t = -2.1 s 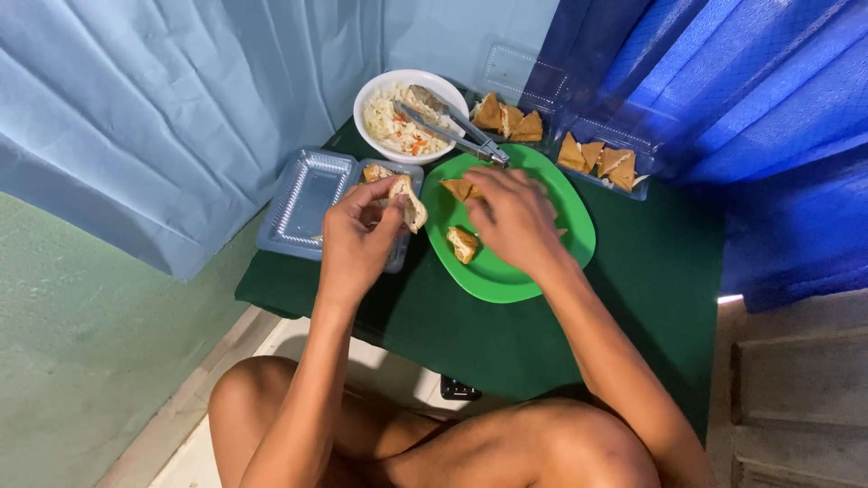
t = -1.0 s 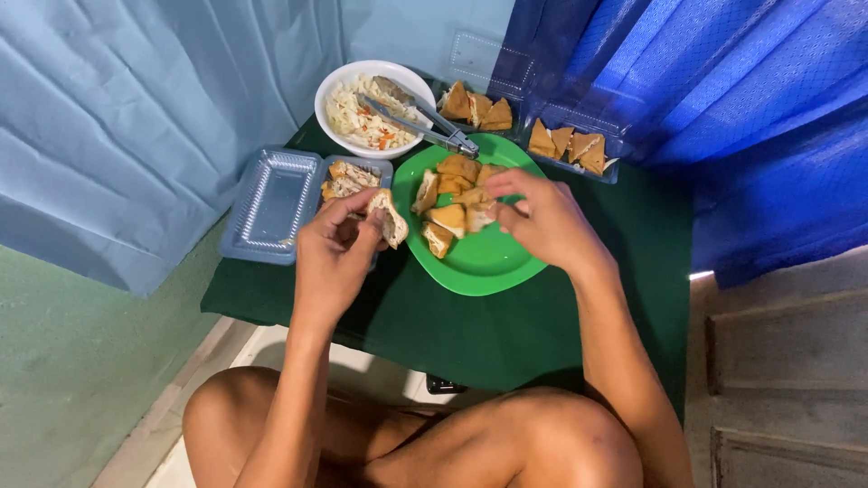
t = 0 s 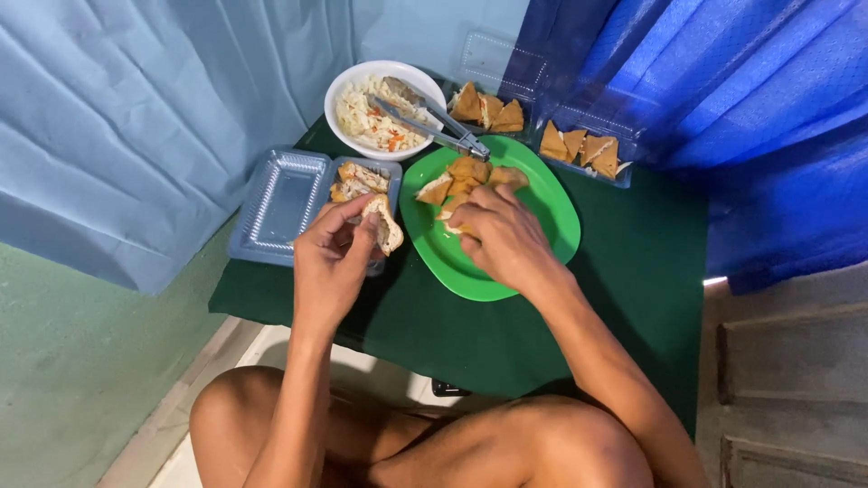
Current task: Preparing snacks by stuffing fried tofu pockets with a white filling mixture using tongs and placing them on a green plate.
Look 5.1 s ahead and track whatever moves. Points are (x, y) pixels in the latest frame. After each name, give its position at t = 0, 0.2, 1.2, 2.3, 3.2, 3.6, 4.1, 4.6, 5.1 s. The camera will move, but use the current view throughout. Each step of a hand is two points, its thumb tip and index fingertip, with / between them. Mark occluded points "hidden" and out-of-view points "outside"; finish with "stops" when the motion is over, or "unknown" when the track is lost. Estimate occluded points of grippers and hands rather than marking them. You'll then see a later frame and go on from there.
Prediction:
fried tofu pocket, split open: (384, 225) (387, 223) (393, 200) (380, 187) (369, 200) (319, 170) (305, 162) (309, 158) (330, 99)
metal tongs: (433, 118) (433, 118) (433, 118) (433, 118) (433, 118) (433, 118) (433, 118) (433, 118) (425, 99)
left hand: (370, 219)/(370, 198) (375, 217)/(375, 196) (378, 210)/(375, 182) (401, 210)/(378, 156) (392, 218)/(357, 178) (346, 188)/(296, 145) (333, 181)/(290, 145) (338, 176)/(297, 141) (353, 114)/(311, 68)
right hand: (463, 242)/(457, 227) (450, 232)/(447, 221) (405, 200)/(399, 182) (393, 190)/(400, 169) (441, 158)/(449, 198) (415, 182)/(401, 172) (410, 186)/(408, 190) (420, 179)/(412, 171) (450, 121)/(457, 98)

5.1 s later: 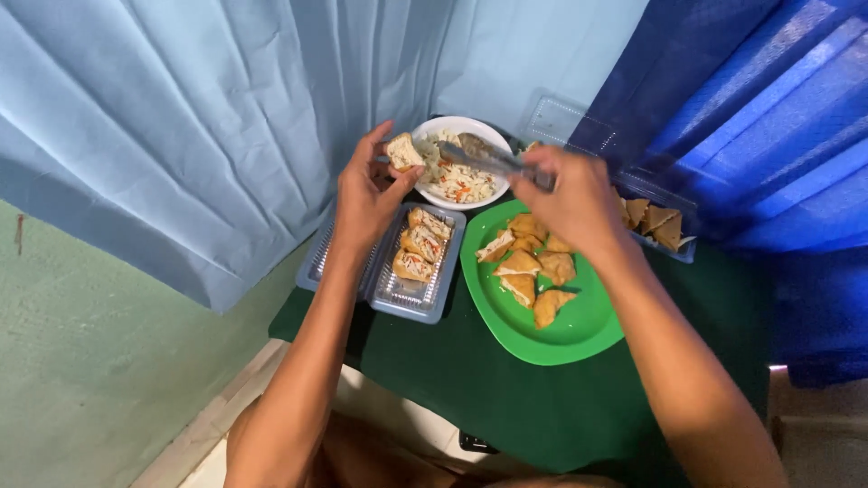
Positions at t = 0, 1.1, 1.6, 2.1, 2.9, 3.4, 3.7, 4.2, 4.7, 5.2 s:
metal tongs: (494, 161) (501, 127) (462, 116) (502, 116) (495, 128) (492, 122) (521, 112) (486, 124) (509, 126) (504, 115)
right hand: (515, 184)/(523, 163) (492, 126)/(501, 123) (451, 120)/(463, 111) (493, 112)/(509, 123) (483, 130)/(497, 117) (490, 116)/(497, 124) (516, 100)/(530, 117) (474, 124)/(490, 120) (508, 115)/(512, 142) (490, 116)/(502, 111)

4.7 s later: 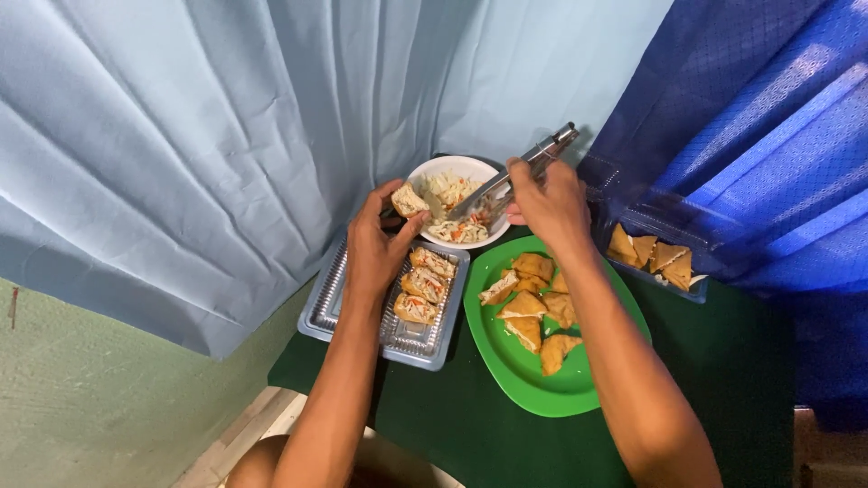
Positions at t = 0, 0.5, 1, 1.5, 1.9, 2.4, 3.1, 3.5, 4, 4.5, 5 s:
metal tongs: (514, 174) (508, 166) (514, 167) (476, 153) (493, 153) (498, 176) (530, 153) (524, 151) (517, 148) (483, 156) (530, 143)
left hand: (430, 215)/(401, 182) (431, 215)/(399, 181) (429, 215)/(397, 180) (425, 213)/(393, 178) (426, 215)/(394, 180) (425, 221)/(385, 180) (423, 219)/(382, 180) (427, 216)/(388, 180) (427, 217)/(388, 182) (426, 219)/(389, 183) (428, 221)/(396, 187)
right hand: (512, 163)/(517, 187) (495, 167)/(507, 161) (502, 176)/(512, 162) (469, 161)/(476, 140) (481, 166)/(484, 146) (490, 185)/(495, 161) (516, 160)/(533, 135) (510, 158)/(528, 135) (504, 156)/(526, 128) (467, 168)/(480, 142) (519, 148)/(537, 128)

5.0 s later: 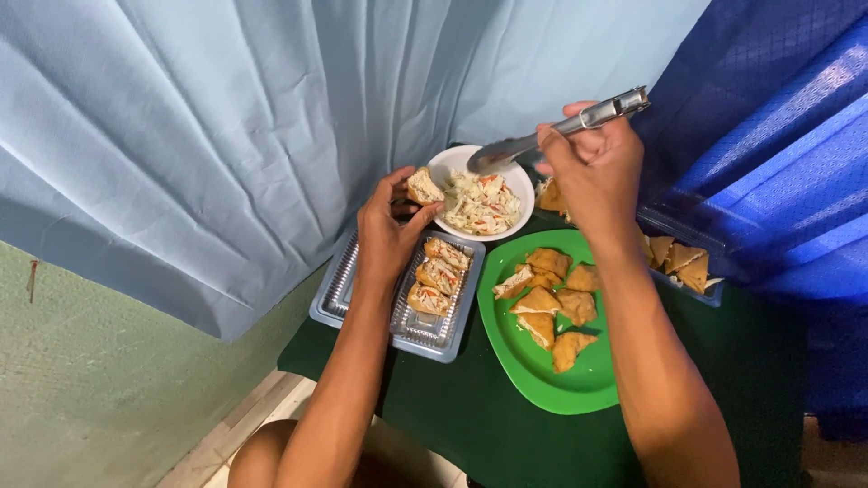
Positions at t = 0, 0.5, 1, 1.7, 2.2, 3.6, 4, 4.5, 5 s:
metal tongs: (557, 130) (534, 149) (569, 134) (519, 168) (508, 168) (573, 147) (510, 174) (510, 171) (549, 151)
right hand: (546, 135)/(566, 115) (525, 157)/(544, 137) (560, 137)/(577, 117) (504, 180)/(527, 149) (487, 183)/(505, 154) (562, 152)/(584, 127) (487, 187)/(512, 156) (490, 185)/(513, 153) (536, 158)/(563, 129)

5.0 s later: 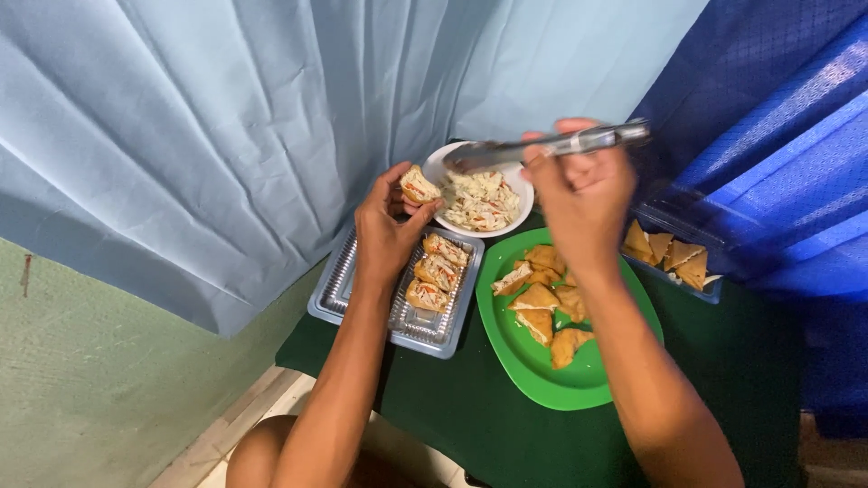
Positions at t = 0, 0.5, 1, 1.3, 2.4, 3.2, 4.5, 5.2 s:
metal tongs: (545, 146) (558, 151) (567, 144) (537, 151) (520, 161) (568, 165) (572, 159) (549, 159)
left hand: (441, 206)/(408, 166) (444, 204)/(412, 166) (419, 207)/(399, 155) (425, 199)/(394, 151) (436, 203)/(415, 167) stops
right hand: (532, 154)/(559, 124) (541, 156)/(569, 133) (551, 147)/(577, 125) (529, 155)/(554, 131) (506, 171)/(530, 142) (543, 174)/(569, 148) (568, 160)/(588, 144) (539, 160)/(560, 146)

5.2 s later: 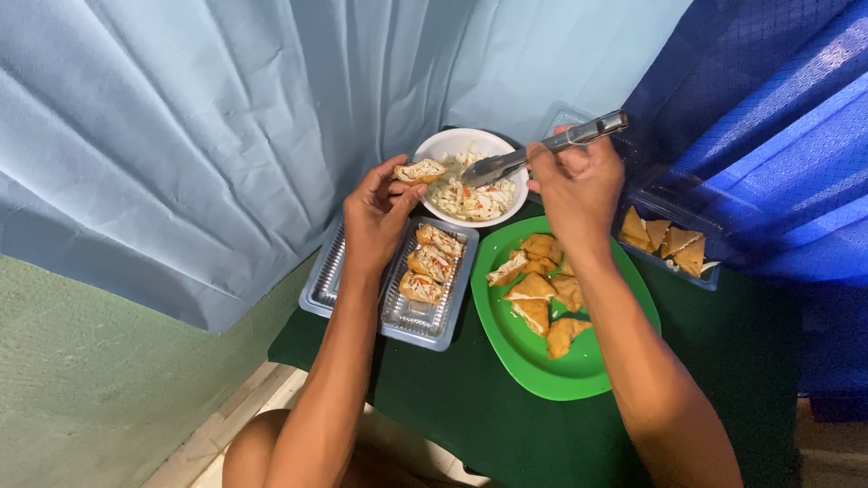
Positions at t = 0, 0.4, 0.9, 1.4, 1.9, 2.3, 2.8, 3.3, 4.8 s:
metal tongs: (544, 148) (566, 132) (517, 155) (532, 150) (525, 156) (537, 145) (528, 151) (528, 149) (546, 141)
right hand: (534, 149)/(555, 134) (558, 134)/(582, 111) (497, 170)/(522, 134) (519, 158)/(545, 130) (510, 166)/(533, 138) (523, 154)/(548, 123) (512, 157)/(538, 127) (517, 151)/(541, 130) (531, 141)/(560, 142)

